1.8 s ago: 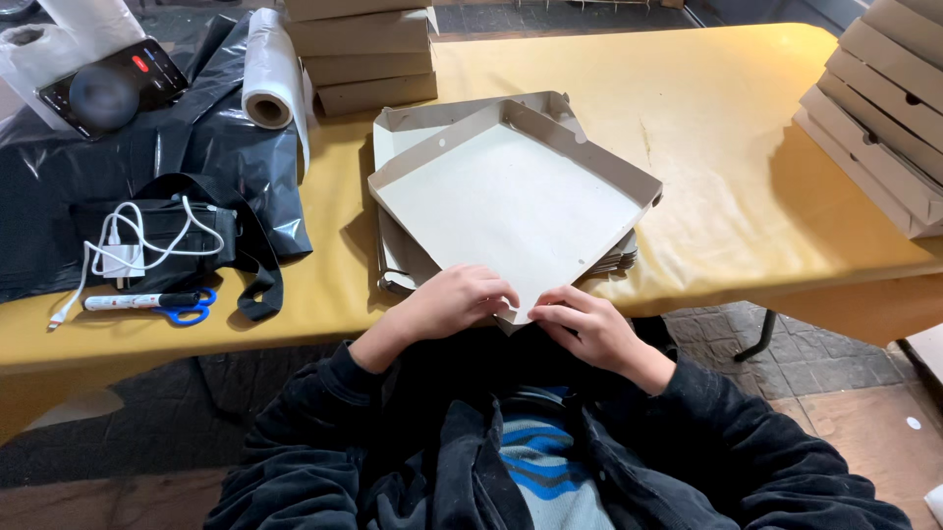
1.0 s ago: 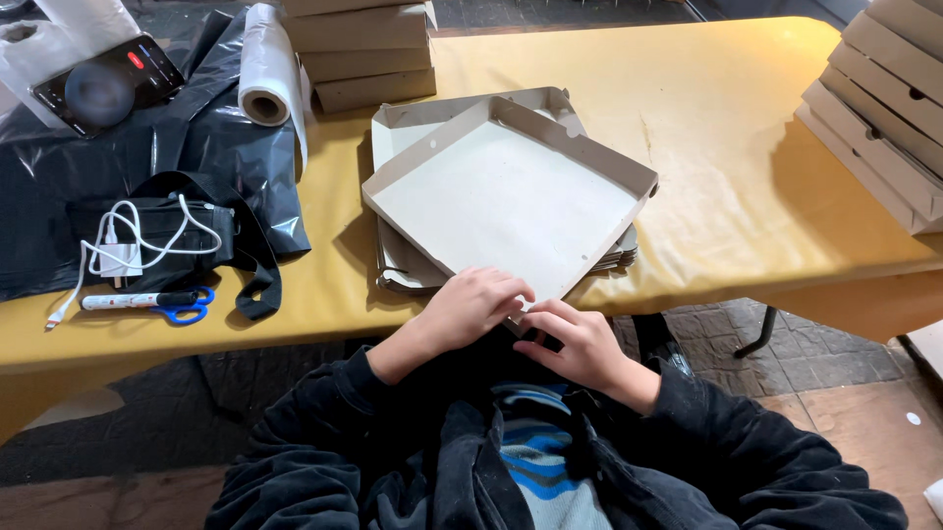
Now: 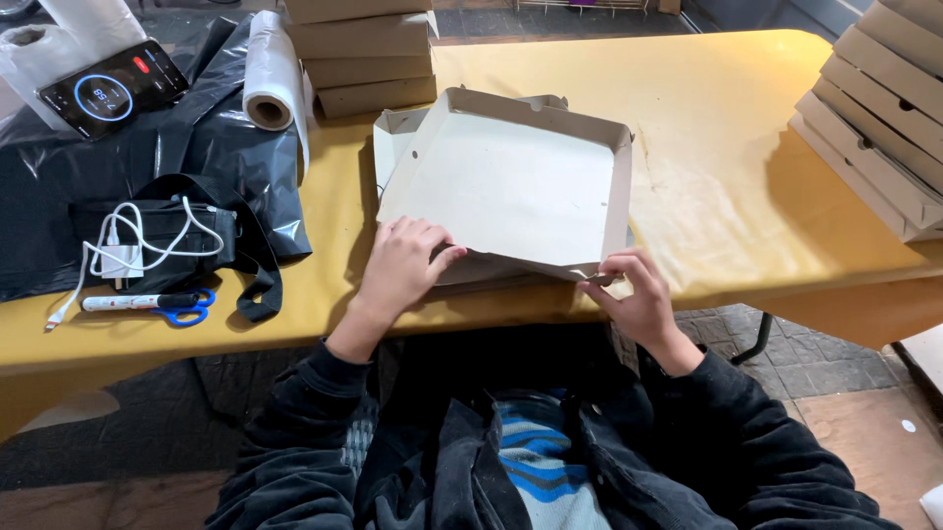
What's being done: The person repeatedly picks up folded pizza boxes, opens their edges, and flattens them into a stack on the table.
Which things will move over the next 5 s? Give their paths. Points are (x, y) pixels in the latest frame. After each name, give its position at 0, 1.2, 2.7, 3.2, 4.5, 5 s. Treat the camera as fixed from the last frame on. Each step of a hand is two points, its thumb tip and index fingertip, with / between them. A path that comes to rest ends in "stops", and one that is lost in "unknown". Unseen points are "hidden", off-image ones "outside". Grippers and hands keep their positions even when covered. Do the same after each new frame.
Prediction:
brown cardboard pizza box tray: (510, 185) (515, 182) (490, 192) stops
left hand: (463, 251)/(449, 248) (422, 240)/(424, 250) (416, 288)/(407, 264) (423, 293)/(412, 258) (560, 297)/(572, 274) (715, 285)/(724, 264)
right hand: (581, 281)/(599, 269) (627, 255)/(639, 224) (614, 262)/(611, 234) (609, 268)/(602, 250) (635, 266)/(639, 224) (818, 233)/(834, 212)

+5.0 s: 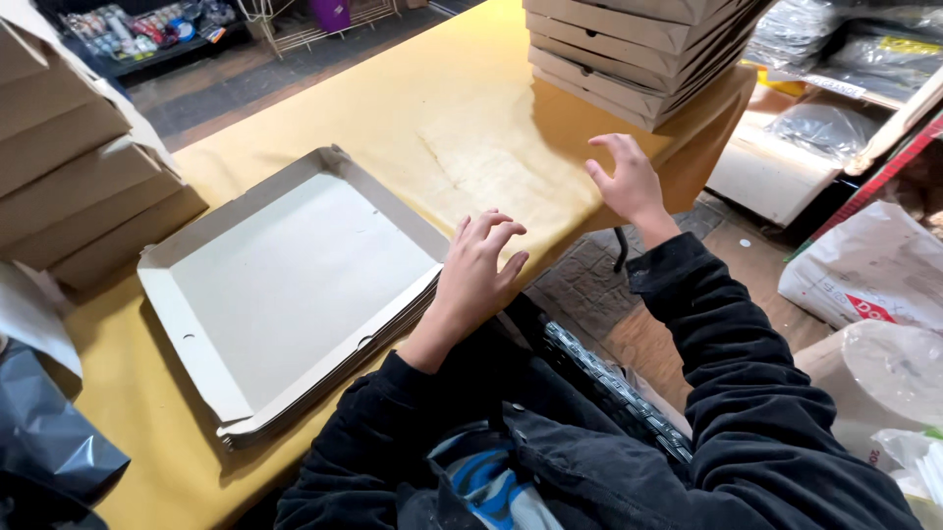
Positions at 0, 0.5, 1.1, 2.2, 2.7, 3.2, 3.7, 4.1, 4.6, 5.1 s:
tall stack of folded pizza boxes: (634, 47) (632, 36) (632, 32) (628, 36) (628, 37) (625, 44) (623, 46) (608, 50) (568, 63) (537, 75)
left hand: (527, 257)/(524, 234) (571, 212)/(571, 198) (570, 228)/(568, 214) (565, 240)/(563, 226) (564, 240)/(562, 226) (564, 242)/(563, 225) (564, 251)/(561, 237) (554, 243)/(549, 229) (549, 249)/(543, 233) (545, 252)/(539, 238)
right hand: (586, 164)/(589, 142) (655, 113)/(659, 89) (648, 107)/(648, 94) (646, 117)/(669, 105) (643, 119)/(662, 107) (641, 117)/(656, 111) (604, 126)/(619, 120) (581, 156)/(597, 141) (550, 195)/(565, 173) (559, 188)/(567, 170)

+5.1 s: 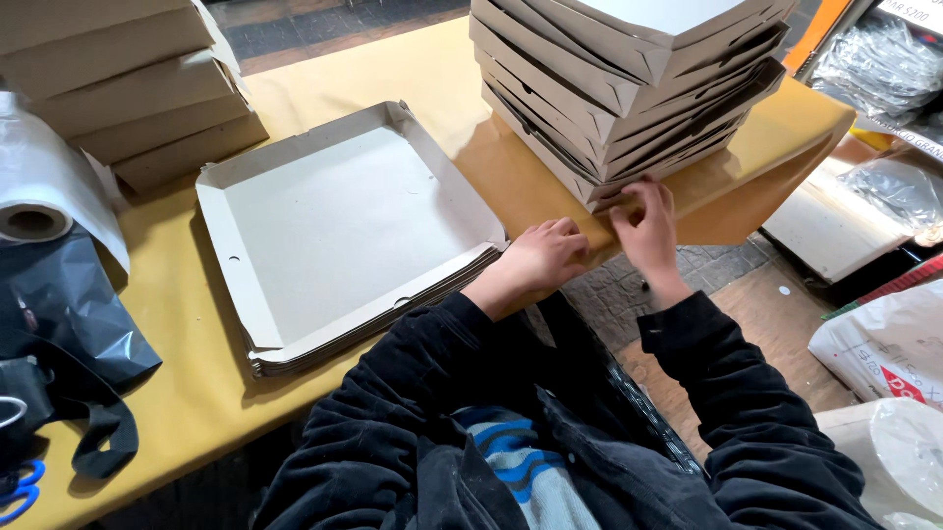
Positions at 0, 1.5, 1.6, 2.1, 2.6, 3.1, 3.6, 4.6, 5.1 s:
tall stack of folded pizza boxes: (622, 91) (560, 105) stops
brown cardboard pizza box tray: (648, 18) outside outside outside (507, 34) (308, 126) (325, 220) (331, 221) (332, 223)
left hand: (584, 273)/(580, 258) (513, 349)/(520, 327) (510, 351)/(518, 330) (509, 353)/(517, 333) (483, 327)/(490, 314) (457, 330)/(464, 313) (464, 311)/(460, 297) (470, 241)/(468, 234) (466, 238)/(464, 231)
right hand: (612, 210)/(625, 193) (653, 19)/(663, 16) (653, 15)/(659, 17) (648, 5)/(661, 10) unknown

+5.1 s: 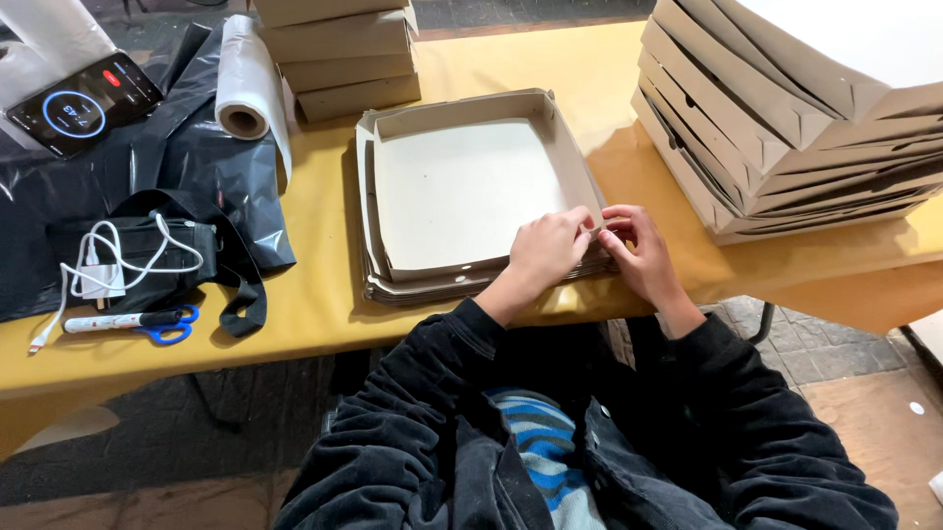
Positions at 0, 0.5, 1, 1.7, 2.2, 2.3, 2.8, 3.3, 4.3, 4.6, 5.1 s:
brown cardboard pizza box tray: (476, 187) (476, 186) (478, 185) (481, 185) (486, 190) (487, 191) (485, 187) (481, 182) (517, 185) (519, 196) (507, 194)
left hand: (586, 236)/(586, 230) (587, 239)/(585, 233) (489, 228)/(493, 221) (402, 272)/(407, 270) (434, 290)/(440, 286) (437, 303)/(450, 298) (458, 281)/(462, 283) (461, 277)/(464, 274) (422, 251)/(423, 222) (409, 255)/(405, 231) (391, 283)/(411, 280)
right hand: (600, 232)/(606, 213) (605, 230)/(609, 213) (624, 233)/(609, 221) (625, 229)/(611, 229) (615, 231)/(623, 220) (613, 233)/(619, 216) (608, 235)/(613, 204) (576, 252)/(576, 220) (615, 238)/(598, 244) (642, 217)/(624, 233) (627, 222)/(618, 189)

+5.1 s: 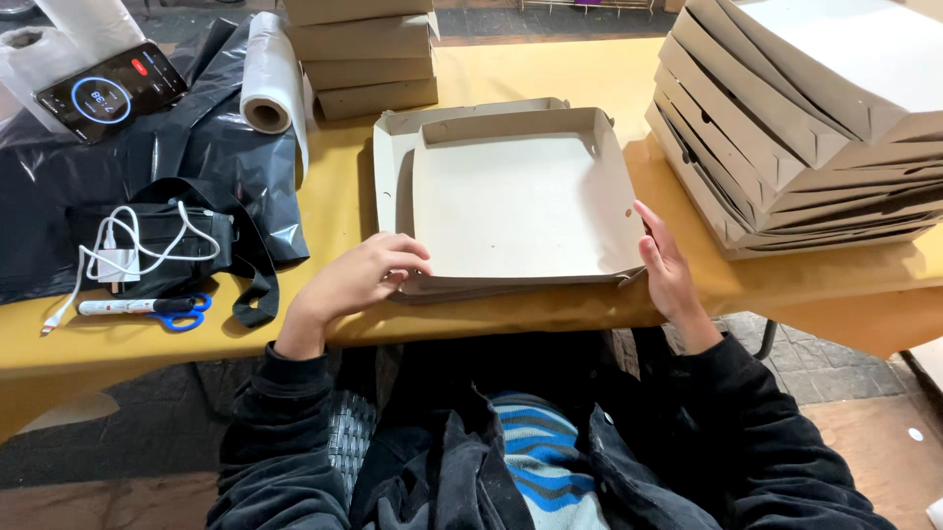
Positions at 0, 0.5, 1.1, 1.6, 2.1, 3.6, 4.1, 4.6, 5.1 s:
brown cardboard pizza box tray: (523, 199) (522, 200) (521, 199) (518, 200) (512, 205) (502, 175) (509, 172) (511, 183) (508, 182)
left hand: (404, 281)/(424, 279) (418, 253)/(436, 260) (428, 257)/(444, 258) (433, 298)/(439, 264) (443, 311)/(450, 280) (536, 331)/(560, 278) (410, 222)/(421, 213) (411, 252)/(430, 268) (411, 254)/(424, 261)
right hand: (641, 231)/(633, 199) (623, 246)/(627, 204) (612, 272)/(624, 208) (622, 251)/(632, 210) (637, 239)/(647, 221) (551, 306)/(560, 273) (575, 287)/(594, 265) (627, 258)/(628, 234) (628, 258)/(629, 234)

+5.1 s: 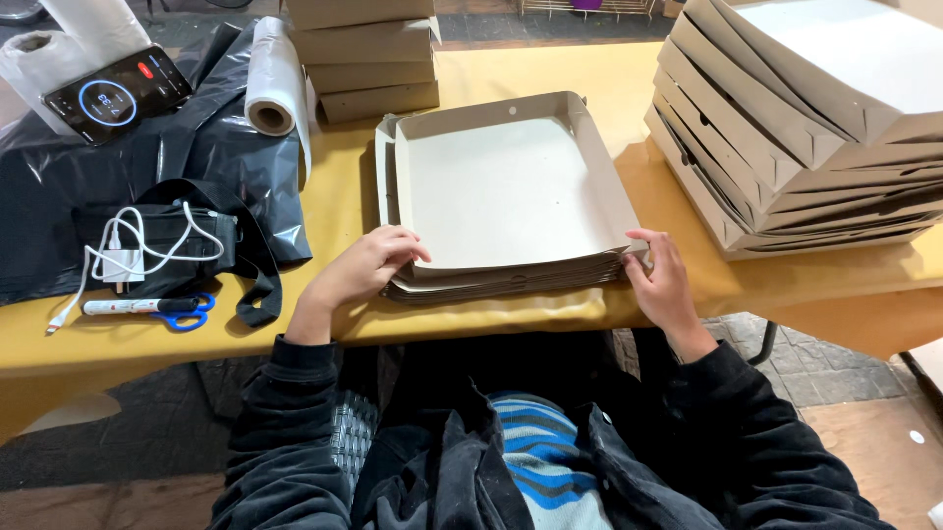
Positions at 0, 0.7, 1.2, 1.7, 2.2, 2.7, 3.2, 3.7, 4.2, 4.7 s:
brown cardboard pizza box tray: (508, 185) (503, 187) (505, 188) (500, 193) stops
brown cardboard pizza box tray: (840, 52) (840, 52) (840, 52) (840, 52) (840, 52) (840, 52) (840, 52) (840, 52) (840, 52) (934, 59)
left hand: (412, 256)/(425, 264) (410, 250)/(426, 256) (418, 248)/(429, 249) (418, 266)/(421, 256) (410, 296)/(406, 271) (428, 290)/(418, 264) (432, 297)/(427, 255) (435, 290)/(434, 259) (503, 314)/(508, 290) (502, 313)/(506, 288)
right hand: (628, 260)/(628, 236) (627, 260)/(629, 235) (625, 258)/(632, 230) (627, 255)/(621, 231) (616, 250)/(617, 224) (610, 264)/(618, 231) (609, 265)/(619, 233) (638, 245)/(644, 214) (855, 126)/(906, 103) (903, 90)/(920, 107)

